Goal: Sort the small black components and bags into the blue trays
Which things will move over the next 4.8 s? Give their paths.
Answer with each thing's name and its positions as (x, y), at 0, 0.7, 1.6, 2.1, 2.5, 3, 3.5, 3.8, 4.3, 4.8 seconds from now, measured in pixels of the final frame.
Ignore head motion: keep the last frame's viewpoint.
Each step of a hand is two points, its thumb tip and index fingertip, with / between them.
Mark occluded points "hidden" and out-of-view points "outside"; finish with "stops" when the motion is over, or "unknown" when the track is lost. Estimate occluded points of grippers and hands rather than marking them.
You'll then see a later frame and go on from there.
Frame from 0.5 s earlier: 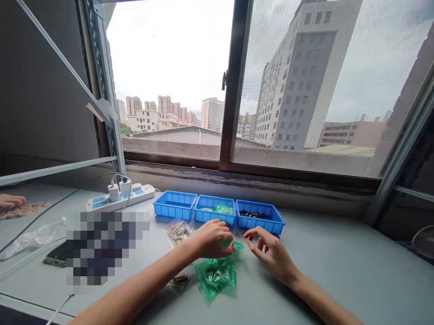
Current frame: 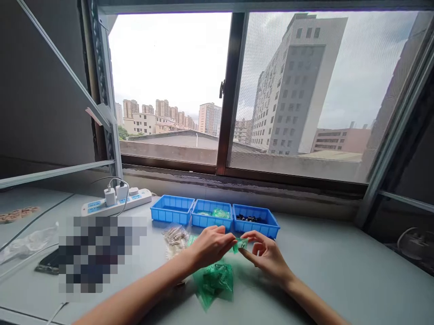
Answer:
green bag of metal parts: (239, 245) (246, 242) (202, 205) (205, 208) (209, 213) (209, 213) hidden hidden hidden hidden
green bag of metal parts: (218, 278) (218, 278) (218, 278) (218, 278) (218, 278) (218, 278) (218, 278) (218, 278) (218, 278) (228, 265)
left hand: (234, 242)/(229, 245) (230, 236)/(237, 232) (199, 207)/(201, 196) (199, 208)/(204, 201) (203, 211)/(206, 211) (207, 216)/(205, 218) (215, 219)/(210, 216) (213, 221)/(208, 216) (204, 268)/(200, 237) (222, 270)/(207, 248)
right hand: (237, 249)/(239, 243) (248, 241)/(250, 253) (246, 239)/(246, 242) (245, 241)/(246, 246) (245, 241)/(245, 245) (244, 238)/(242, 243) (241, 243)/(240, 250) (239, 247)/(238, 254) (229, 303)/(216, 266) (238, 266)/(230, 263)

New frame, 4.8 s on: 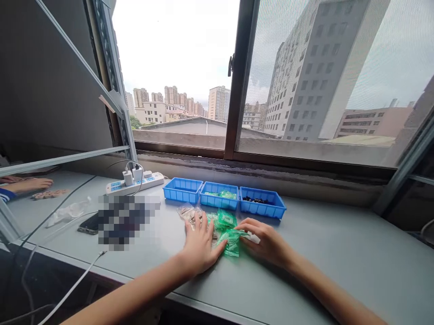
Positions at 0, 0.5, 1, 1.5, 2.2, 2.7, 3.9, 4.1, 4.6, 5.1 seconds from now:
green bag of metal parts: (231, 237) (241, 221) (248, 220) (250, 217) (237, 194) (211, 190) hidden hidden hidden hidden
left hand: (225, 240)/(213, 223) (236, 229)/(230, 204) (246, 224)/(243, 218) (242, 215)/(245, 216) (230, 197)/(229, 186) (205, 185)/(209, 184) (218, 196)/(214, 202) (218, 193)/(218, 195) (243, 233)/(245, 227) (240, 229)/(242, 223)
right hand: (240, 238)/(233, 235) (248, 229)/(249, 231) (247, 219)/(249, 221) (258, 214)/(254, 220) (251, 216)/(251, 209) (250, 220)/(247, 220) (245, 224)/(252, 229) (244, 223)/(248, 225) (245, 231)/(241, 227) (246, 227)/(241, 219)

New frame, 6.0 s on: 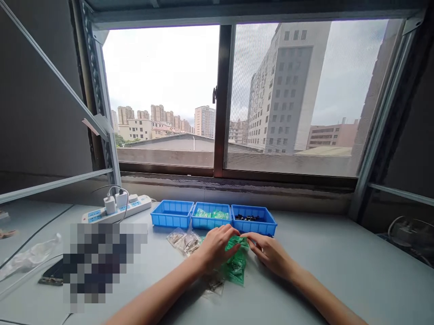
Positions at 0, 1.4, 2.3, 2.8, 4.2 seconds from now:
green bag of metal parts: (237, 244) (242, 242) (248, 228) (245, 237) (208, 198)
left hand: (237, 247)/(239, 239) (229, 239)/(233, 232) (235, 234)/(230, 241) (239, 236)/(237, 234) (202, 203)/(204, 206)
right hand: (246, 241)/(237, 243) (249, 246)/(248, 246) (253, 231)/(253, 228) (249, 240)/(249, 238) (250, 239)/(244, 225)

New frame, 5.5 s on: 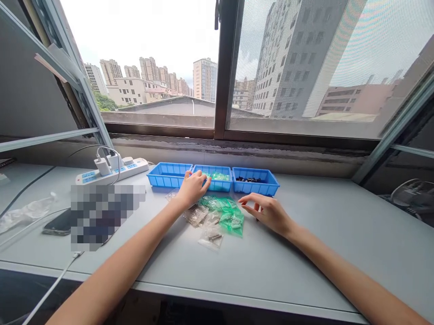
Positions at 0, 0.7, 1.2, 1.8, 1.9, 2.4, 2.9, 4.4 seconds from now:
right hand: (243, 204)/(240, 206) (242, 203)/(238, 203) (242, 203)/(237, 202) (248, 200)/(236, 200) (248, 200)/(237, 199) (247, 199)/(243, 196) stops

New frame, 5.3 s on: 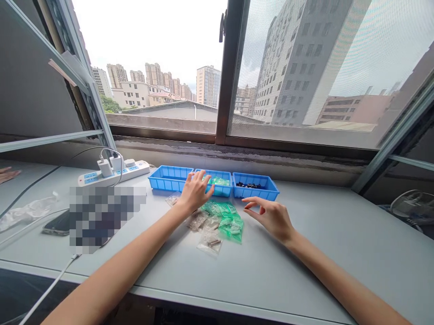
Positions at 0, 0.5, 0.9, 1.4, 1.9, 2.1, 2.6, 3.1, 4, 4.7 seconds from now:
green bag of metal parts: (227, 211) (229, 211) (232, 204) (236, 206) (241, 205) (238, 203) (238, 207) (236, 203) (239, 208) (238, 197)
left hand: (214, 185)/(212, 183) (234, 217)/(231, 207) (229, 202)/(229, 205) (235, 209)/(234, 203) (231, 206)/(225, 202) (230, 203)/(225, 198) (227, 203)/(227, 203) (224, 206)/(232, 197) (229, 206)/(230, 207) (238, 205)/(230, 208)
right hand: (246, 206)/(242, 204) (242, 207)/(241, 205) (239, 211)/(236, 204) (241, 206)/(240, 206) (243, 206)/(238, 205) (242, 207)/(235, 203) (240, 211)/(235, 204) (250, 203)/(239, 207) (246, 209)/(235, 211) (240, 204)/(240, 197)

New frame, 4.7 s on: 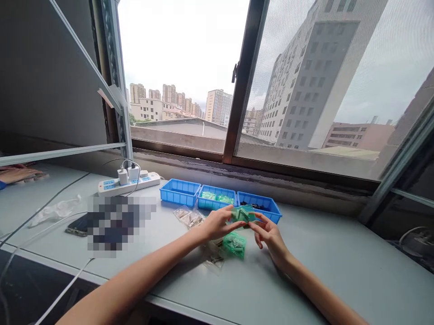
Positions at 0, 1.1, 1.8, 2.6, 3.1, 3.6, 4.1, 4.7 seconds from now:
green bag of metal parts: (243, 215) (210, 195) (219, 197) hidden hidden hidden hidden hidden
green bag of metal parts: (234, 245) (234, 245) (234, 245) (238, 241) (240, 226) (246, 222) (245, 220) (245, 215)
left hand: (243, 223)/(235, 225) (204, 191)/(203, 197) (219, 198)/(216, 198) (237, 229)/(234, 227) (239, 230)/(236, 218) (235, 223)/(232, 222) (236, 225)/(234, 220) (240, 212)/(232, 213)
right hand: (246, 222)/(245, 216) (255, 219)/(254, 213) (244, 231)/(242, 228) (239, 248)/(235, 228) (239, 235)/(239, 224) (249, 220)/(247, 223) (250, 220)/(251, 223) (251, 219)/(250, 205)

